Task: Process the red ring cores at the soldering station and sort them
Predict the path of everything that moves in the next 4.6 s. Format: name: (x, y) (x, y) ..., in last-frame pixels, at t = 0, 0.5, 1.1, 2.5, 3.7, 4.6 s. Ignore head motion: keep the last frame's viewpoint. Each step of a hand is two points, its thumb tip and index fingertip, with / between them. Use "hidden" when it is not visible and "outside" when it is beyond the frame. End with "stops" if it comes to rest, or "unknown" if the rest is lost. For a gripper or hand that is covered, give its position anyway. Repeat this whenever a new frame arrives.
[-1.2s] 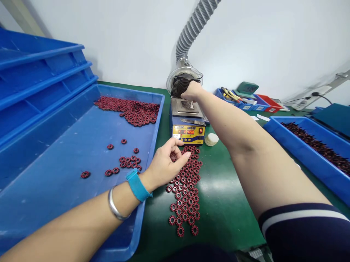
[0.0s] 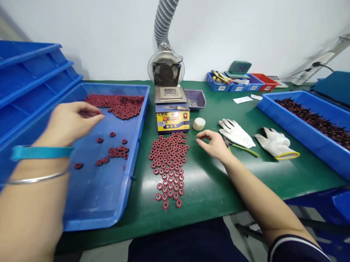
red ring core: (100, 114) (107, 140) stops
red ring core: hidden (186, 137) (187, 103) (166, 83) (165, 137) (112, 115)
left hand: (109, 119)/(105, 118) (99, 136)/(92, 133) (178, 161)/(179, 154) (175, 153)/(172, 151) (162, 130)/(156, 134) (118, 119)/(117, 116)
right hand: (196, 140)/(196, 138) (186, 140)/(186, 136) (186, 103)/(188, 102) (163, 85)/(168, 85) (169, 139)/(173, 132) (187, 147)/(188, 144)

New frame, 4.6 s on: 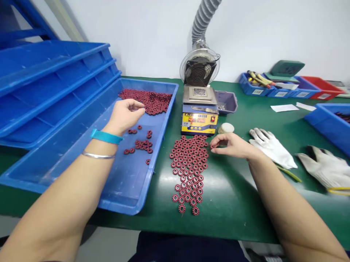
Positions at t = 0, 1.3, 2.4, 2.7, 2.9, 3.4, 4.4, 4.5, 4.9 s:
red ring core: (143, 109) hidden (149, 132) stops
red ring core: (212, 147) (193, 127) hidden hidden (201, 75) (193, 136) (148, 127) stops
red ring core: hidden hidden hidden hidden hidden hidden (206, 144) (206, 144) (213, 134)
left hand: (147, 113)/(147, 111) (168, 111)/(166, 134) (193, 138)/(184, 144) (193, 138)/(184, 144) (194, 138)/(184, 144) (198, 141)/(189, 137) (149, 115)/(149, 114) (157, 116)/(158, 114) (189, 141)/(189, 139)
right hand: (210, 153)/(211, 149) (190, 130)/(195, 124) (196, 84)/(199, 81) (198, 81)/(200, 76) (197, 74)/(201, 74) (190, 141)/(190, 140) (211, 152)/(211, 149) (206, 150)/(208, 144) (213, 137)/(215, 134)

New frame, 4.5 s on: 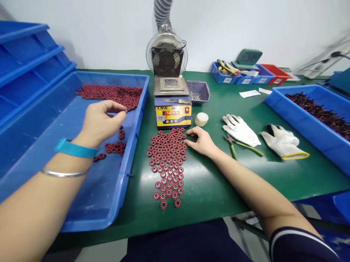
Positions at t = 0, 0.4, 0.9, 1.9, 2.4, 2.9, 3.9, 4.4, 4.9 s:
red ring core: (184, 137) (188, 126) (175, 69) (164, 68) (157, 125) (132, 122) (131, 125) stops
red ring core: hidden hidden hidden hidden hidden hidden (176, 142) (162, 137) (162, 130)
left hand: (124, 114)/(126, 111) (162, 136)/(162, 134) (170, 152)/(170, 150) (171, 151)/(169, 149) (162, 128)/(158, 127) (131, 121)/(131, 121) (180, 153)/(176, 138) (162, 138)/(155, 147) (157, 124)/(154, 139)
right hand: (185, 142)/(187, 137) (188, 128)/(190, 125) (175, 68)/(178, 70) (164, 69)/(169, 67) (159, 130)/(159, 128) (195, 143)/(197, 140) (177, 148)/(180, 142) (165, 144)/(163, 138) (164, 133)/(166, 128)

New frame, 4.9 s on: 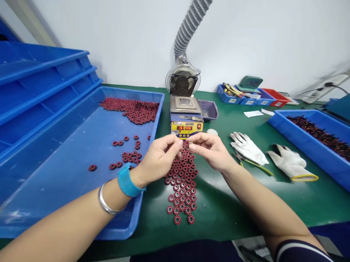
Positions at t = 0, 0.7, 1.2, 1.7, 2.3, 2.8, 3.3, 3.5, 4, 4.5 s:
red ring core: (186, 145) (190, 88) hidden hidden (182, 140) (135, 124) (144, 135) stops
red ring core: hidden hidden hidden hidden hidden hidden (196, 171) (197, 171) (204, 129) (180, 146)
left hand: (183, 139)/(178, 152) (187, 157)/(180, 160) (188, 161)/(181, 163) (188, 162)/(181, 163) (187, 145)/(180, 143) (137, 126)/(135, 125) (145, 130)/(143, 125) (156, 131)/(153, 126) (190, 153)/(184, 146) (173, 132)/(164, 151)
right hand: (189, 148)/(188, 143) (189, 89)/(194, 89) (185, 96)/(188, 91) unknown

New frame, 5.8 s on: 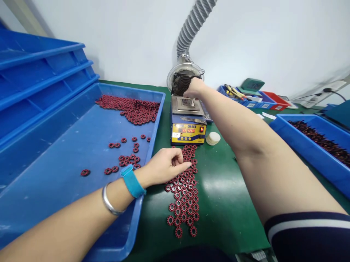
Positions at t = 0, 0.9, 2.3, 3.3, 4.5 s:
red ring core: hidden (192, 138) (189, 154) (145, 144) (143, 145)
left hand: (190, 164)/(180, 168) (194, 163)/(184, 156) (193, 160)/(186, 154) (144, 146)/(145, 144) (193, 170)/(193, 165)
right hand: (182, 94)/(184, 87) (189, 143)/(192, 137) (186, 162)/(192, 156) (209, 166)/(209, 165) (195, 171)/(192, 165)

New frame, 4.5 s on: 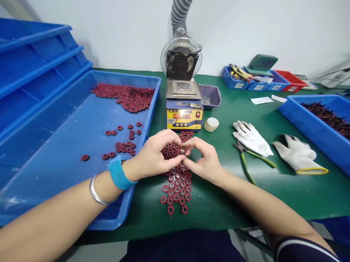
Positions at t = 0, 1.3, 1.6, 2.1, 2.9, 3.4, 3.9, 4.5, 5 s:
red ring core: (182, 151) (189, 144) (186, 146) (196, 113) hidden hidden (175, 82) (171, 137) (111, 134)
left hand: (182, 154)/(182, 149) (171, 131)/(169, 140) (184, 146)/(177, 153) (177, 138)/(172, 143) (181, 151)/(175, 153) (181, 153)/(175, 153) (179, 146)/(175, 147) (180, 138)/(172, 138) (109, 135)/(110, 132)
right hand: (185, 155)/(182, 149) (187, 151)/(188, 145) (186, 150)/(187, 144) (193, 113)/(195, 111) (182, 78)/(185, 70) (181, 82)/(183, 72) (174, 82)/(179, 82) (170, 141)/(173, 135) (203, 147)/(203, 144)

